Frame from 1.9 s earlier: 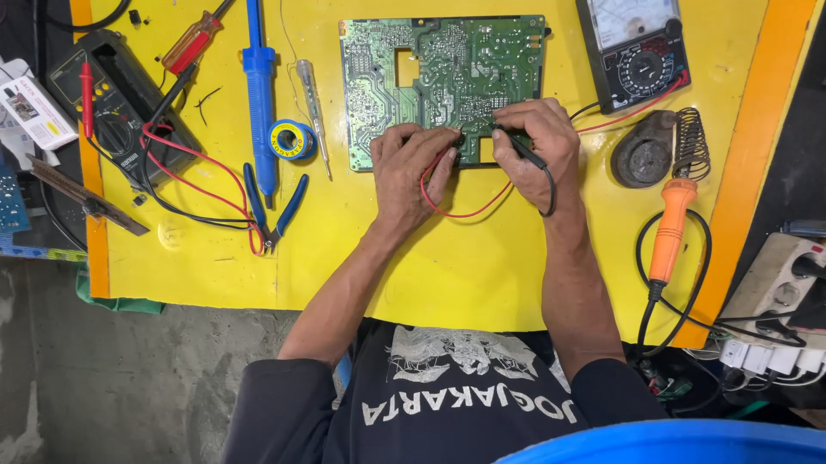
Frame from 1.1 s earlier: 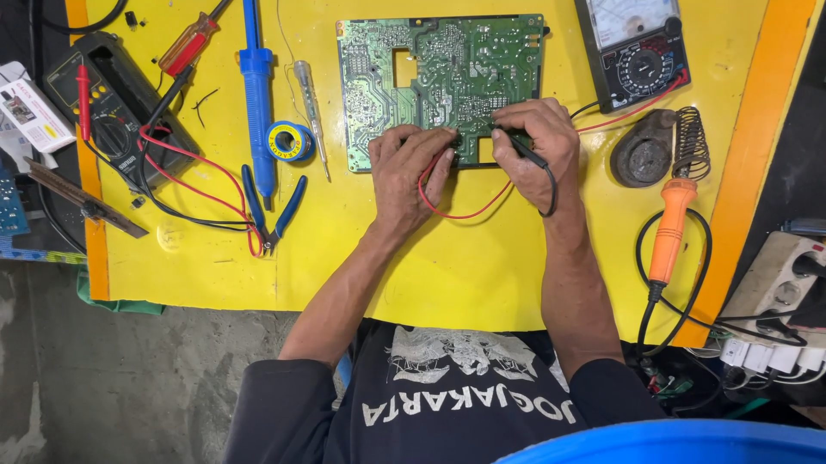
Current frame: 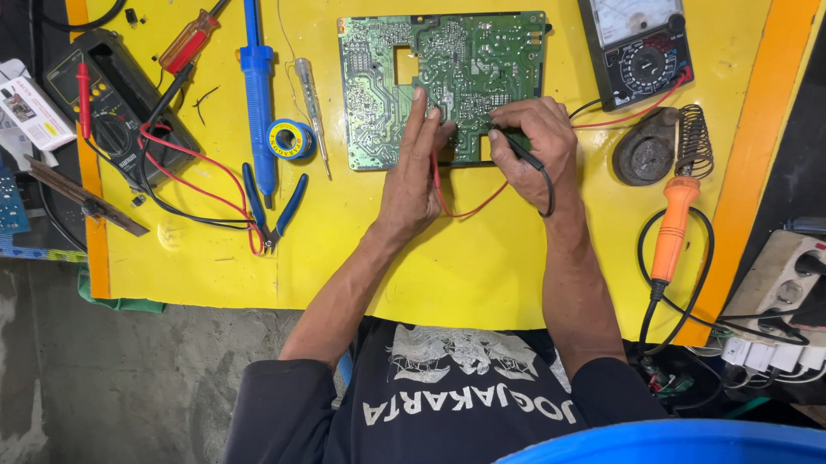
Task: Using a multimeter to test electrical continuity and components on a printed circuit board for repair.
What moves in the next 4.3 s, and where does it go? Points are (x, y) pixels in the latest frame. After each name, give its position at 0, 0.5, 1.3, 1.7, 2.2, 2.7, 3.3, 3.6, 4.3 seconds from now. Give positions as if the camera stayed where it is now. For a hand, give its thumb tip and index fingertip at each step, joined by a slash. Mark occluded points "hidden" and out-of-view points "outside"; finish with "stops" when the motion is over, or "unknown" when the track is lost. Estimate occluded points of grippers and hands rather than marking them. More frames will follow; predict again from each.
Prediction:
red multimeter probe: (435, 157) (441, 146) (435, 143) (439, 144) (438, 142) (433, 140) stops
black multimeter probe: (519, 147) (519, 148) (514, 149) (511, 149) (503, 154) (500, 153) (496, 149) stops
left hand: (439, 156)/(442, 110) (435, 157)/(391, 107) (423, 155)/(380, 100) (423, 166)/(389, 98) (420, 169)/(395, 98) (416, 166)/(400, 102) (421, 154)/(407, 105) (423, 152)/(416, 104) (422, 151)/(428, 117)
right hand: (491, 129)/(493, 128) (492, 130)/(498, 129) (488, 132)/(493, 131) (486, 131)/(492, 128) (477, 137)/(482, 133) (477, 134)/(481, 129) (473, 130)/(479, 126) (472, 125)/(474, 119) (471, 124)/(473, 119)

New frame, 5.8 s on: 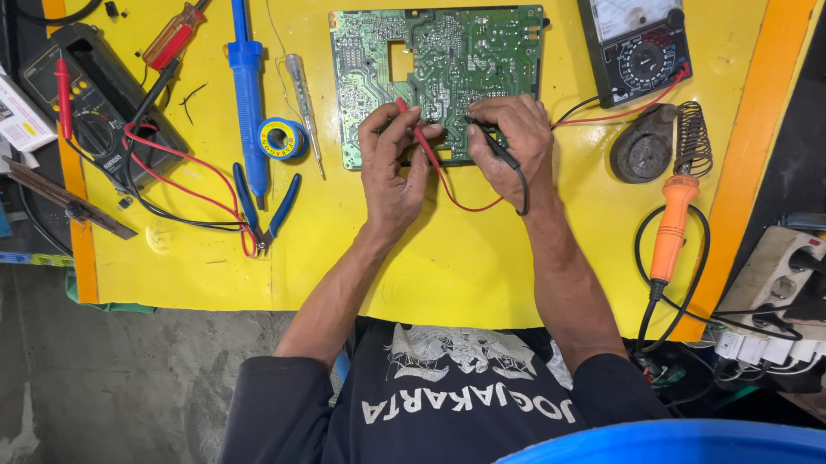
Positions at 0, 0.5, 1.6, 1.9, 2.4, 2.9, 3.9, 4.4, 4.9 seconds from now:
red multimeter probe: (417, 130) (421, 126) (433, 150) stops
left hand: (422, 144)/(417, 112) (425, 144)/(428, 110) (443, 146)/(450, 131) (442, 146)/(451, 131) (442, 145)/(451, 132) (441, 146)/(450, 131) (442, 149)/(451, 138) (441, 145)/(449, 130) (445, 144)/(455, 127)

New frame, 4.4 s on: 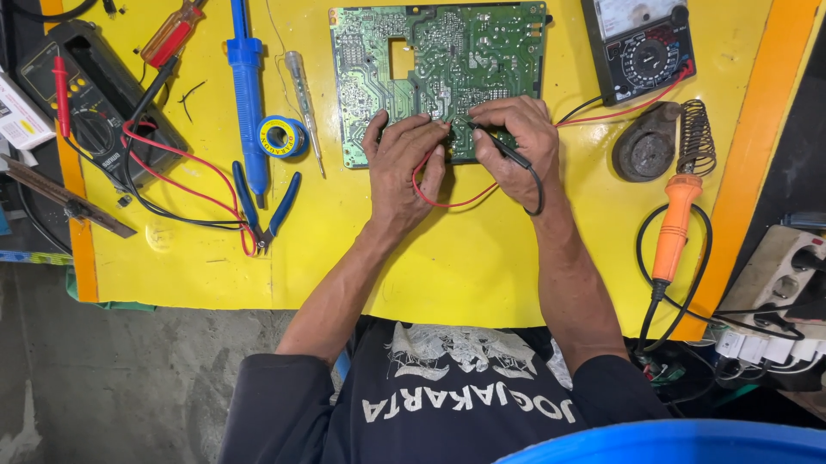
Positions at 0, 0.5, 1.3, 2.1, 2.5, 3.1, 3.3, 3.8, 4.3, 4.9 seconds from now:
red multimeter probe: (432, 148) (436, 146) (439, 143) (442, 143) (444, 145) (445, 146) (444, 146) (445, 146) (446, 144) (452, 146)
left hand: (442, 145)/(450, 130) (446, 144)/(456, 126) (449, 142)/(456, 121) (451, 140)/(459, 121) (453, 145)/(462, 125) (455, 147)/(465, 125) (452, 146)/(462, 124) (454, 145)/(464, 123) stops
right hand: (474, 129)/(474, 126) (475, 125)/(478, 124) (474, 123)/(477, 121) (480, 123)/(482, 121) (486, 124)/(487, 123) stops

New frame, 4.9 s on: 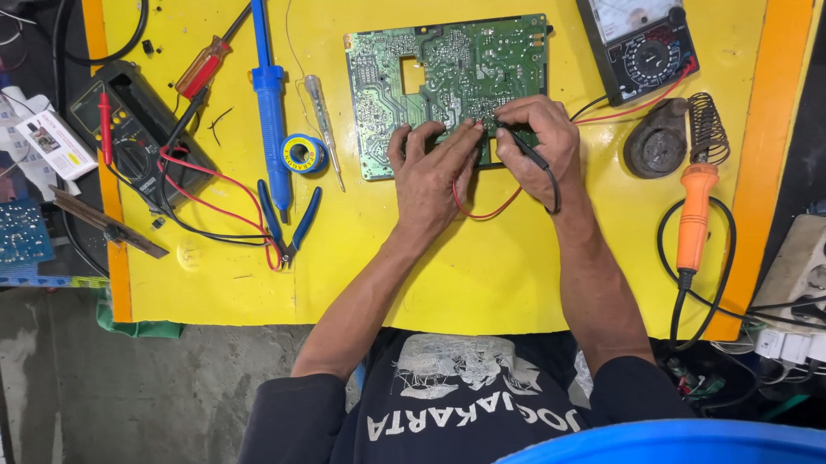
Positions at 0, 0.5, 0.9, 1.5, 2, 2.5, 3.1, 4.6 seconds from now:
red multimeter probe: (466, 151) (463, 148) (449, 120) (437, 118) (443, 126) (456, 105) (456, 117) (475, 117)
black multimeter probe: (523, 146) (524, 146) (527, 137) (536, 121) (554, 119) (563, 121) (547, 117) (551, 118)
green printed circuit board: (449, 95) (449, 95) (449, 95) (449, 95) (464, 83) (479, 77) (468, 104) (474, 101)
left hand: (473, 148)/(480, 126) (471, 146)/(479, 125) (464, 122)/(472, 107) (448, 119)/(451, 102) (456, 124)/(456, 105) (478, 103)/(476, 87) (473, 111)/(466, 100) (489, 113)/(496, 97)
right hand: (500, 129)/(503, 125) (498, 131)/(502, 125) (504, 116)/(508, 109) (507, 103)/(513, 92) (533, 93)/(535, 83) (547, 96)/(558, 89) (518, 102)/(524, 91) (527, 99)/(527, 97)

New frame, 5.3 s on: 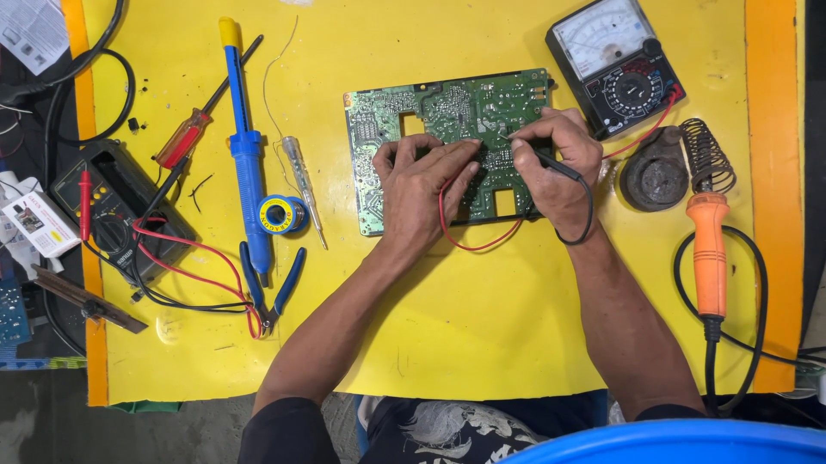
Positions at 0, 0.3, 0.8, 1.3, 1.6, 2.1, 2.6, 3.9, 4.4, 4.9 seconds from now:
red multimeter probe: (460, 168) (459, 168) (457, 168) (453, 155) (454, 149) (453, 149) (440, 148) (447, 153) (448, 161) (446, 165)
black multimeter probe: (546, 160) (542, 160) (541, 159) (533, 162) (531, 161) (532, 161) (523, 158) (515, 155) (524, 168) (527, 168)
left hand: (474, 164)/(479, 146) (475, 163)/(480, 147) (470, 164)/(476, 146) (462, 156)/(463, 135) (465, 149)/(465, 128) (464, 150)/(466, 130) (448, 149)/(453, 130) (454, 150)/(459, 133) (458, 164)/(464, 148) (458, 165)/(465, 149)
right hand: (516, 138)/(520, 141) (510, 143)/(514, 145) (511, 140)/(512, 141) (500, 149)/(506, 143) (501, 150)/(506, 145) (500, 150)/(504, 145) (494, 146)/(501, 134) (493, 145)/(492, 128) (494, 153)/(499, 145) (496, 151)/(498, 148)

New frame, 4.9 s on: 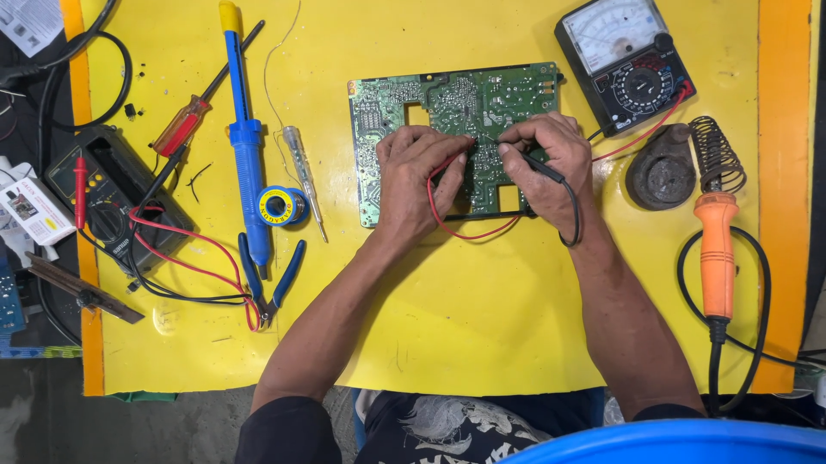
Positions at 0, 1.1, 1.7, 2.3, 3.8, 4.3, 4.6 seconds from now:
red multimeter probe: (450, 159) (446, 154) (447, 162) (451, 165) (429, 158) (421, 161) (418, 161)
black multimeter probe: (533, 162) (531, 162) (530, 162) (531, 162) (517, 164) (514, 162) (499, 165)
left hand: (463, 158)/(471, 142) (453, 158)/(460, 143) (457, 166)/(465, 156) (459, 169)/(468, 161) (437, 160)/(439, 140) (432, 157)/(433, 140) (431, 156)/(430, 138)
right hand: (502, 145)/(504, 142) (497, 149)/(497, 144) (497, 148)/(498, 144) (497, 147)/(498, 143) (485, 156)/(489, 138) (489, 154)/(495, 137) (478, 156)/(481, 142)

